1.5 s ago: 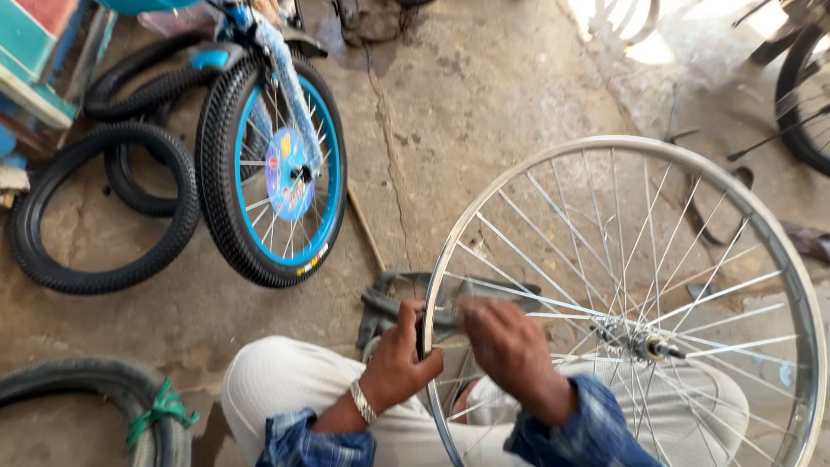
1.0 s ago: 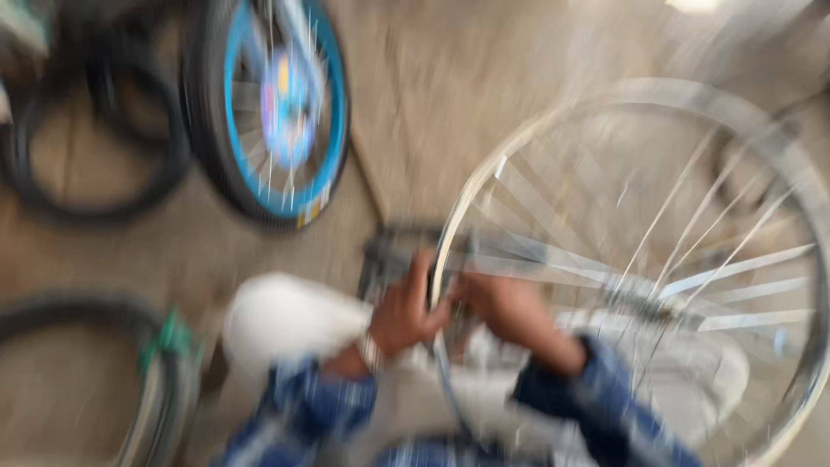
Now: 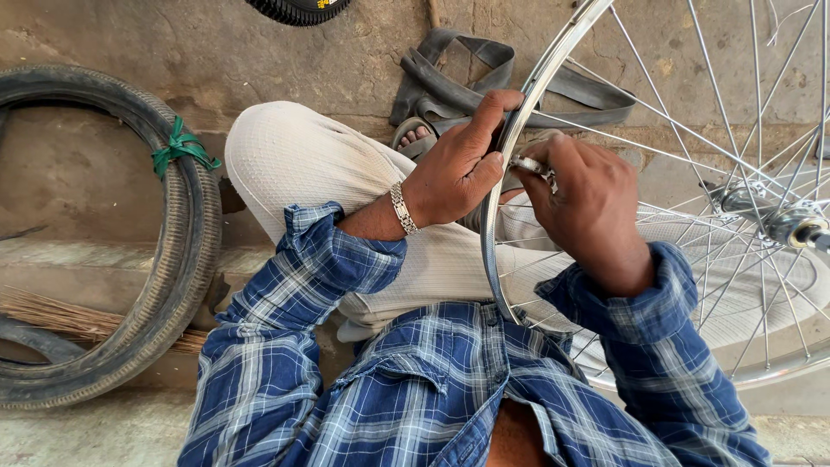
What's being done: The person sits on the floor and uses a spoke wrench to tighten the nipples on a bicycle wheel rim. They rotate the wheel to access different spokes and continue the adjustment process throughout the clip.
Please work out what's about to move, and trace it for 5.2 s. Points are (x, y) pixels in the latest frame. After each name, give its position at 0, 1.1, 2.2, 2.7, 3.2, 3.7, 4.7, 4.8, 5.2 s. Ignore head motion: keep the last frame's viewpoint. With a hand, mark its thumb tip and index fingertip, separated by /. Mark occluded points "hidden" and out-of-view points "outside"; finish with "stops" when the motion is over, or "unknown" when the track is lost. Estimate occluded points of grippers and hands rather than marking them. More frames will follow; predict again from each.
silver spoked bicycle wheel: (768, 214) (810, 212) (761, 199) (768, 200) (755, 201) (740, 189) (751, 167) (759, 153) (778, 161)
round metal spoke wrench: (534, 170) (558, 113) (522, 147) (534, 145) (531, 130) (511, 144) (532, 111) (552, 81) (599, 39)
left hand: (500, 159)/(518, 93) (531, 169)/(539, 43) (510, 174)/(495, 120) (516, 210)/(512, 125) (504, 167)/(512, 64) (497, 166)/(501, 62) (527, 189)/(501, 62) (538, 196)/(506, 55) (531, 175)/(523, 59)
right hand: (515, 173)/(537, 158) (534, 130)/(559, 125) (531, 137)/(531, 144) (536, 157)/(544, 139) (530, 138)/(539, 123) (515, 127)/(513, 125) (514, 116)/(539, 102) (535, 91)/(564, 74) (570, 43)/(613, 35)

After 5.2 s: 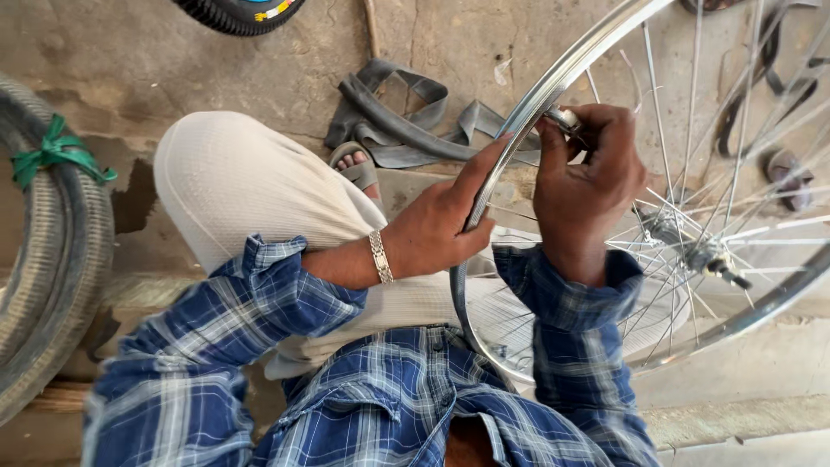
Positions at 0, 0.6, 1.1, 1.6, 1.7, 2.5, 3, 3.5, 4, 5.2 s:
silver spoked bicycle wheel: (685, 243) (659, 256) (660, 253) (662, 256) (662, 255) (660, 255) (660, 259) (663, 260) (664, 261) (677, 263)
round metal spoke wrench: (563, 121) (518, 128) (506, 146) (507, 143) (506, 143) (514, 150) (500, 178) (490, 190) (490, 190) (503, 176)
left hand: (490, 222)/(504, 123) (470, 206)/(488, 106) (468, 204)/(481, 107) (466, 208)/(481, 105) (465, 208)/(481, 105) (470, 208)/(477, 111) (471, 211)/(486, 113) (470, 215)/(491, 115) (467, 223)/(486, 116) (481, 219)/(478, 171)
right hand: (539, 117)/(575, 120) (528, 135)/(533, 125) (520, 127)/(508, 131) (521, 125)/(511, 130) (521, 124)/(511, 131) (502, 147)/(522, 145) (499, 186)/(509, 173) (496, 174)/(488, 185) (478, 210)/(491, 180) (511, 165)/(509, 161)

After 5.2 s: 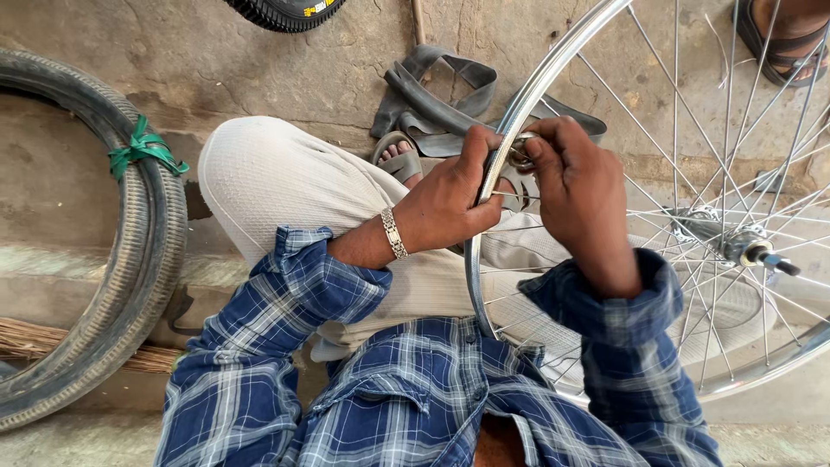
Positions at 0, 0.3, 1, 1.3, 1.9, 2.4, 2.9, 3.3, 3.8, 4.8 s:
silver spoked bicycle wheel: (724, 237) (722, 239) (711, 238) (718, 238) (704, 251) (698, 248) (703, 248) (700, 242) (745, 254) (738, 277)
round metal spoke wrench: (523, 152) (520, 152) (515, 148) (524, 146) (515, 169) (500, 173) (504, 170) (498, 177) (558, 148) (557, 141)
left hand: (502, 199)/(497, 148) (500, 197)/(494, 144) (501, 198)/(488, 145) (495, 194)/(493, 140) (492, 194)/(495, 121) (472, 173)/(496, 104) (475, 172)/(495, 113) (471, 174)/(493, 119) (516, 243)/(522, 132) (503, 213)/(519, 113)
right hand: (530, 139)/(529, 136) (534, 140)/(519, 136) (520, 152)/(528, 163) (508, 169)/(528, 170) (517, 172)/(521, 163) (509, 154)/(505, 158) (494, 182)/(513, 159) (487, 196)/(501, 170) (544, 176)/(562, 167) (538, 151)/(572, 113)

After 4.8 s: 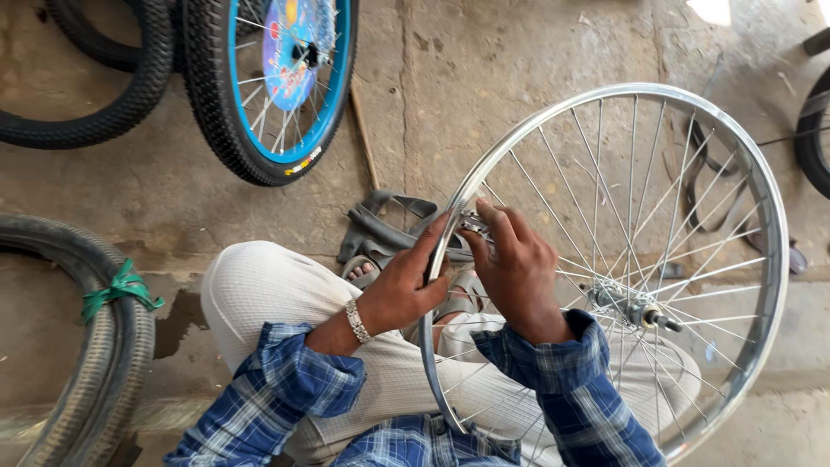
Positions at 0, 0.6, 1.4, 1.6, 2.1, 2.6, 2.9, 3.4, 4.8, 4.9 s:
silver spoked bicycle wheel: (622, 304) (601, 286) (605, 289) (603, 288) (617, 278) (606, 279) (596, 280) (591, 279) (581, 280) (589, 280)
round metal spoke wrench: (473, 223) (448, 237) (453, 247) (455, 245) (482, 212) (489, 198) (456, 238) (453, 239) (451, 256) (452, 263)
left hand: (448, 282)/(446, 208) (442, 271)/(439, 191) (451, 277)/(444, 193) (451, 278)/(445, 195) (463, 286)/(451, 207) (453, 269)/(438, 232) (450, 270)/(435, 231) (451, 268)/(434, 226) (443, 286)/(440, 211) (445, 284)/(441, 212)
right hand: (462, 232)/(478, 203) (453, 252)/(450, 217) (454, 229)/(453, 233) (454, 234)/(455, 237) (470, 218)/(489, 213) (486, 197)/(492, 198) (456, 231)/(456, 225) (456, 226)/(453, 227) (455, 252)/(457, 248) (453, 252)/(453, 249)

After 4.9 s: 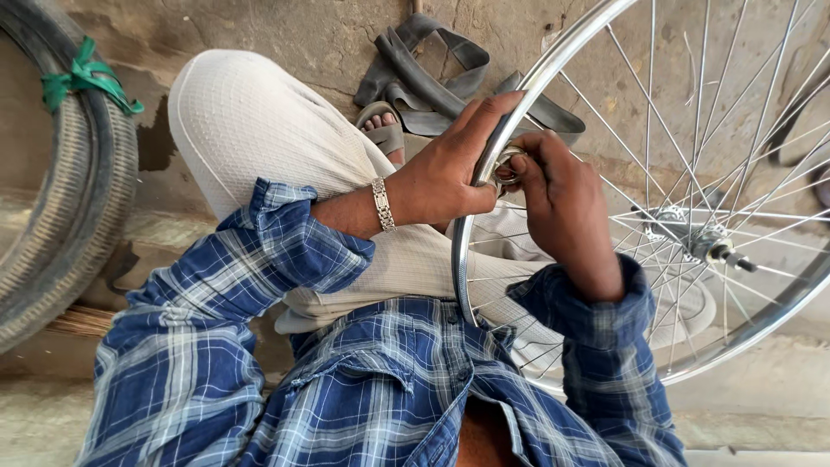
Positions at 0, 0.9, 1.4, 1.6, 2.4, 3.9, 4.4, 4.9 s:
silver spoked bicycle wheel: (690, 236) (706, 226) (693, 250) (702, 251) (694, 260) (690, 259) (691, 254) (690, 264)
round metal spoke wrench: (510, 169) (549, 131) (541, 128) (584, 116) (525, 170) (552, 130) (571, 113) (522, 168)
left hand: (489, 192)/(520, 94) (509, 202)/(517, 116) (488, 184)/(508, 107) (488, 188)/(511, 105) (488, 196)/(518, 116) (489, 197)/(506, 129) (494, 190)/(514, 121) (491, 200)/(511, 132)
right hand: (516, 155)/(516, 150) (532, 131)/(559, 134) (531, 135)/(555, 137) (585, 124)/(591, 127) (532, 158)/(529, 157) (546, 135)/(571, 146) (585, 112)/(590, 117) (526, 170)/(536, 162)

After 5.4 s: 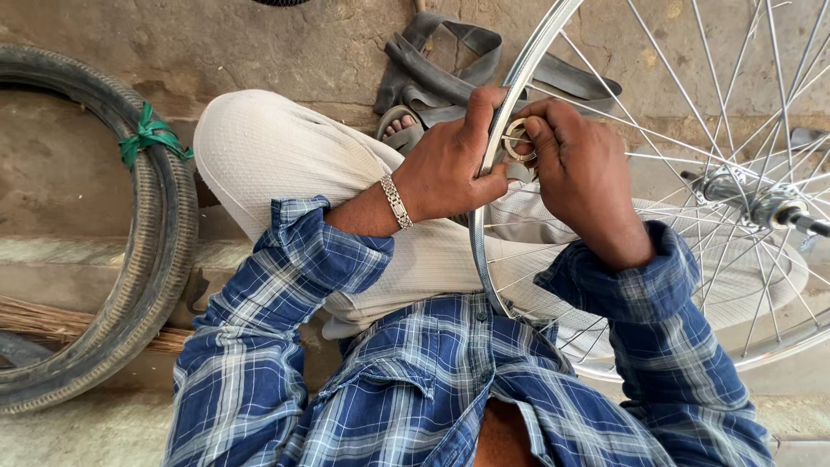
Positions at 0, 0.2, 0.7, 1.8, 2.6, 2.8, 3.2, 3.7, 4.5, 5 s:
silver spoked bicycle wheel: (752, 198) (749, 202) (758, 216) (778, 206) (757, 206) (763, 207) (759, 208) (767, 210) (769, 210) (754, 213)
round metal spoke wrench: (520, 140) (517, 142) (521, 141) (531, 92) (525, 145) (519, 153) (522, 151) (522, 150) (536, 136) (558, 99)
left hand: (502, 171)/(502, 91) (497, 173)/(499, 95) (503, 179)/(496, 101) (499, 157)/(504, 77) (505, 165)/(510, 83) (502, 176)/(513, 81) (499, 180)/(513, 78) (505, 184)/(510, 74) (522, 198)/(523, 78) (519, 172)/(504, 123)
right hand: (528, 119)/(520, 118) (524, 124)/(519, 125) (502, 156)/(520, 130) (523, 123)/(545, 113) (538, 132)/(530, 129) (529, 136)/(522, 133) (526, 133)/(522, 149) (520, 136)/(518, 165) (519, 155)/(544, 127) (566, 82)/(570, 87)

